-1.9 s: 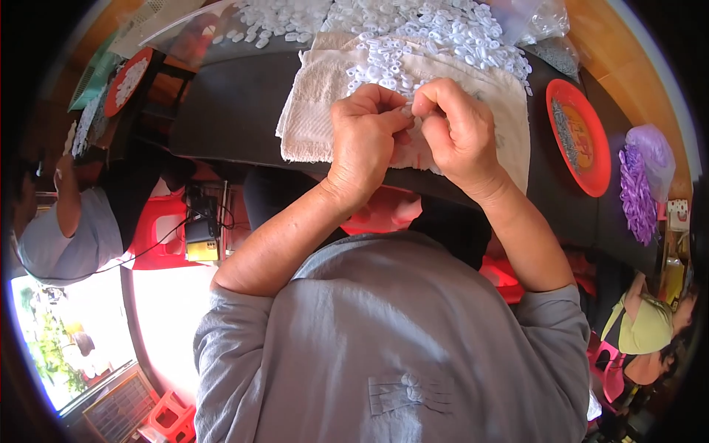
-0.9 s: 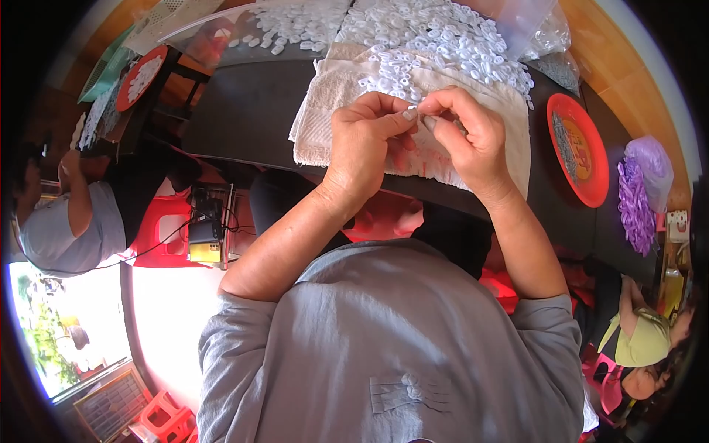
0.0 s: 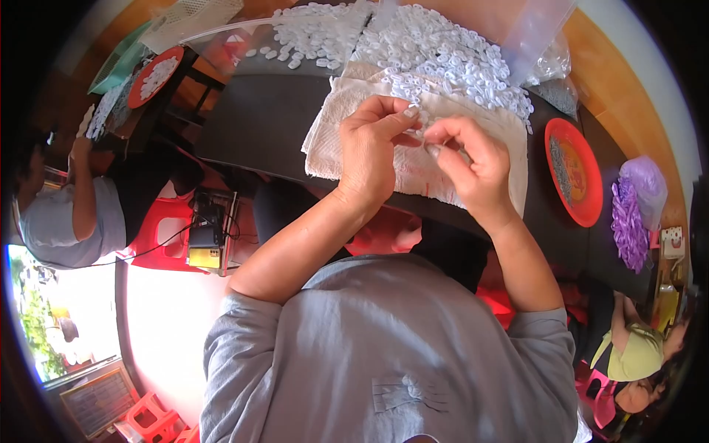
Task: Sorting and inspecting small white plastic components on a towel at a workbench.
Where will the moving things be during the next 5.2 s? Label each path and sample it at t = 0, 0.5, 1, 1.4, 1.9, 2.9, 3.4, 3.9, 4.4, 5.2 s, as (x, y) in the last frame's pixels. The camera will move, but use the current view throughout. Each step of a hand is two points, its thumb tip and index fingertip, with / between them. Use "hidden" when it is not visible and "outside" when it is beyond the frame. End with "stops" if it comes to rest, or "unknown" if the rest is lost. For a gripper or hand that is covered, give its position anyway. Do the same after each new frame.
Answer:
small white plastic component: (413, 106) (405, 86) (407, 95) (408, 100) (408, 123) (412, 126) (411, 129) (412, 132) (405, 127) (405, 129)
left hand: (407, 108)/(407, 108) (402, 89)/(403, 90) (401, 100)/(404, 100) (402, 107)/(406, 105) (399, 127)/(400, 125) (405, 129)/(405, 128) (407, 132)/(405, 132) (410, 136)/(408, 135) (404, 129)/(404, 134) (401, 134)/(403, 137)
right hand: (439, 147)/(433, 134) (409, 150)/(401, 142) (416, 162)/(400, 151) (413, 165)/(404, 157) (428, 127)/(424, 122) (439, 129)/(428, 120) (439, 133)/(427, 123) (439, 134)/(427, 125) (430, 132)/(420, 121) (427, 133)/(419, 123)

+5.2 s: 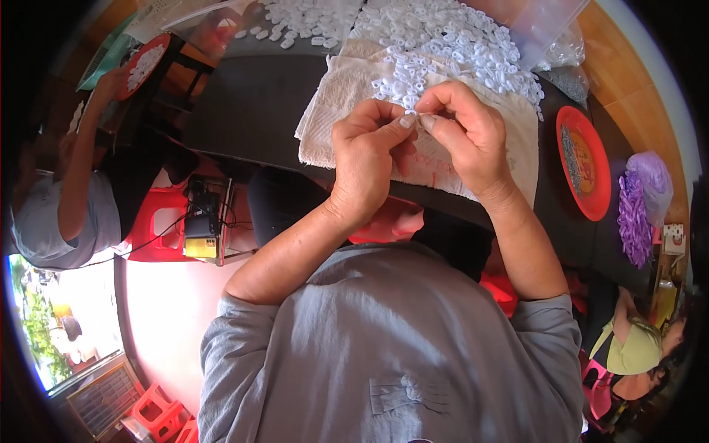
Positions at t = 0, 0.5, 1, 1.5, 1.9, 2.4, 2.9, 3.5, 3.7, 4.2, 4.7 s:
small white plastic component: (411, 113) (415, 115) (418, 117) (402, 101) (410, 103) (411, 108) (413, 102) (410, 109) (415, 108) (404, 103) (410, 108)
left hand: (406, 118)/(408, 121) (412, 117)/(411, 122) (418, 118)/(416, 123) (397, 104)/(401, 108) (403, 104)/(407, 109) (409, 111)/(409, 112) (410, 106)/(410, 102) (409, 111)/(411, 110) (416, 114)/(412, 113) (401, 107)/(402, 105) (406, 110)/(407, 110)
right hand: (435, 118)/(426, 107) (442, 121)/(434, 112) (442, 121)/(432, 112) (433, 109)/(427, 94) (437, 107)/(432, 99) (430, 112)/(431, 109) (428, 106)/(424, 107) (431, 108)/(431, 105) (427, 111)/(428, 111) (438, 104)/(432, 96) (431, 112)/(427, 107)

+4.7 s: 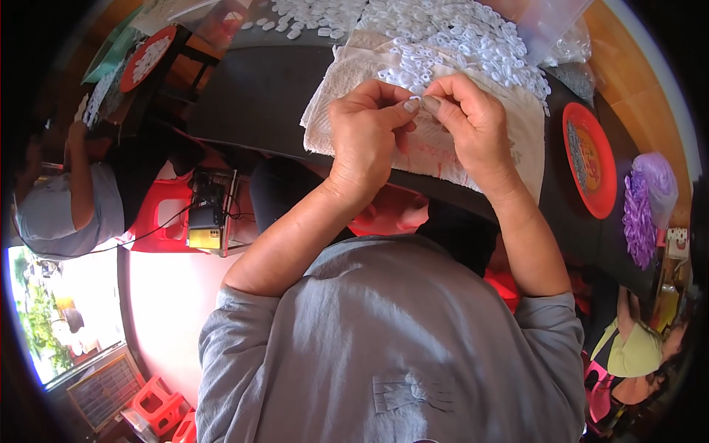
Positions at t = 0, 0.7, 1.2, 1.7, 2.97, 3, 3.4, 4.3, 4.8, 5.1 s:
small white plastic component: (415, 99) (414, 94) (420, 97) (413, 97) (405, 94) (407, 93) (406, 90) (413, 75) (419, 55) (426, 73)
left hand: (412, 100)/(412, 100) (409, 96)/(409, 95) (418, 101)/(419, 103) (409, 101)/(410, 102) (403, 94)/(403, 99) (404, 94)/(404, 99) (403, 93)/(403, 97) (413, 81)/(416, 84) (418, 61)/(420, 61) (422, 77)/(422, 78)
right hand: (437, 102)/(433, 98) (435, 97)/(434, 96) (430, 97)/(428, 102) (438, 99)/(435, 92) (476, 84)/(470, 78) (473, 86)/(467, 79) (461, 94)/(460, 90) (457, 91)/(450, 82) (422, 124)/(419, 114) (459, 89)/(457, 88)

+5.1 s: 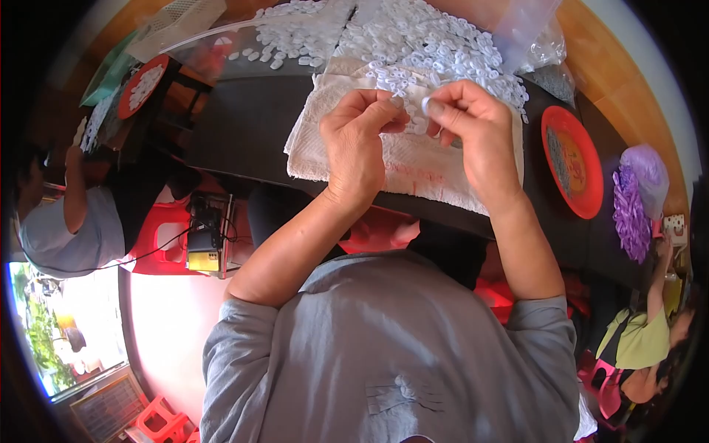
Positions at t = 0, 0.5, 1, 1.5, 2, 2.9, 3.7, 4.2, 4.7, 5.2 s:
small white plastic component: (397, 96) (411, 110) (407, 114) (406, 115) (412, 120) (412, 145) (411, 144) hidden hidden hidden
white oval plastic cap: (427, 106) (430, 108) (425, 110) (425, 112) (418, 116) (412, 140) (411, 142) hidden hidden hidden
left hand: (393, 101)/(394, 101) (408, 112)/(407, 116) (405, 116)/(405, 117) (403, 119)/(403, 121) (411, 124)/(409, 122) (422, 159)/(412, 134) (426, 151)/(414, 135) outside outside (389, 376)/(356, 427)
right hand: (429, 109)/(428, 108) (439, 103)/(435, 105) (434, 109)/(431, 108) (433, 110)/(432, 109) (429, 115)/(426, 115) (422, 135)/(417, 146) (427, 135)/(421, 147) (498, 86)/(485, 96) (485, 145)/(482, 143) (481, 148)/(479, 143)

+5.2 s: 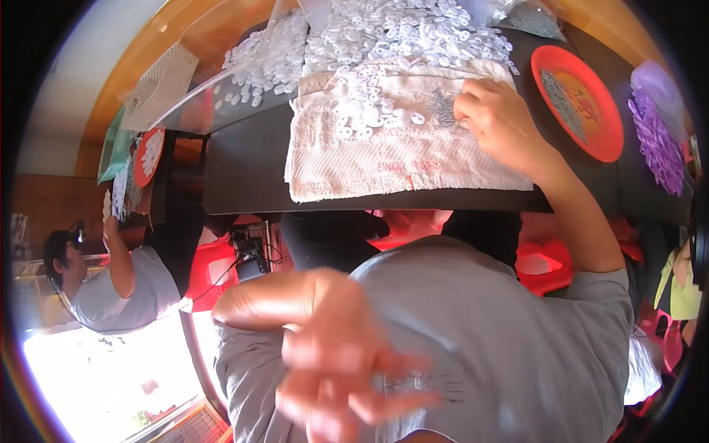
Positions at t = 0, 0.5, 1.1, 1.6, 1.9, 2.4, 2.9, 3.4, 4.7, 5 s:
left hand: (400, 376)/(367, 425) (372, 119)/(386, 106) (369, 137)/(378, 124) (397, 149)/(402, 158) (392, 147)/(399, 155) (374, 124)/(372, 116) (373, 119)/(374, 113) (381, 117)/(381, 117) (378, 129)/(381, 131) (374, 134)/(375, 137)
right hand: (470, 117)/(466, 112) (434, 93)/(429, 90) (437, 113)/(428, 107) (427, 146)/(403, 134) (421, 146)/(413, 139) (422, 126)/(421, 122) (426, 119)/(425, 115) (426, 110)/(424, 110) (398, 122)/(398, 120) (393, 129)/(391, 127)

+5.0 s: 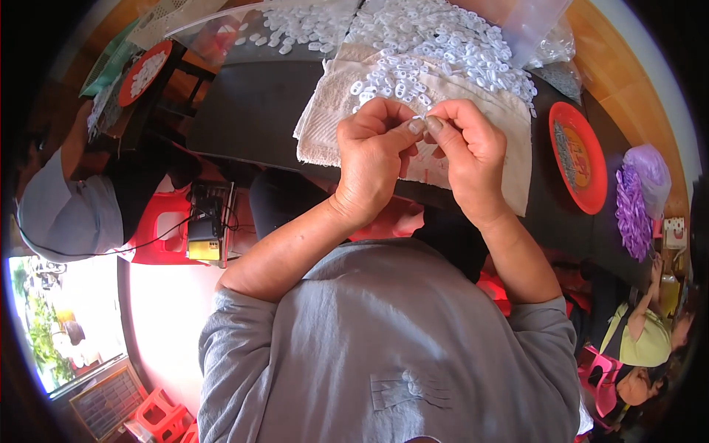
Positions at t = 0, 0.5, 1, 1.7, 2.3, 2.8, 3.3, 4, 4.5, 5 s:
small white plastic component: (419, 119) (407, 120) (404, 118) (409, 117) (403, 118) (402, 113) (402, 115) (386, 103) (403, 107) (410, 108)
left hand: (416, 120)/(414, 122) (404, 122)/(404, 123) (400, 120)/(402, 121) (408, 119)/(407, 121) (401, 118)/(401, 122) (400, 115)/(400, 118) (399, 121)/(400, 122) (382, 108)/(383, 110) (400, 110)/(400, 114) (408, 110)/(406, 114)
right hand: (433, 122)/(433, 120) (422, 123)/(418, 120) (420, 124)/(420, 122) (425, 117)/(423, 116) (417, 118)/(413, 121) (422, 115)/(420, 112) (416, 120)/(415, 121) (430, 116)/(426, 113) (434, 97)/(435, 99) (432, 103)/(434, 103)

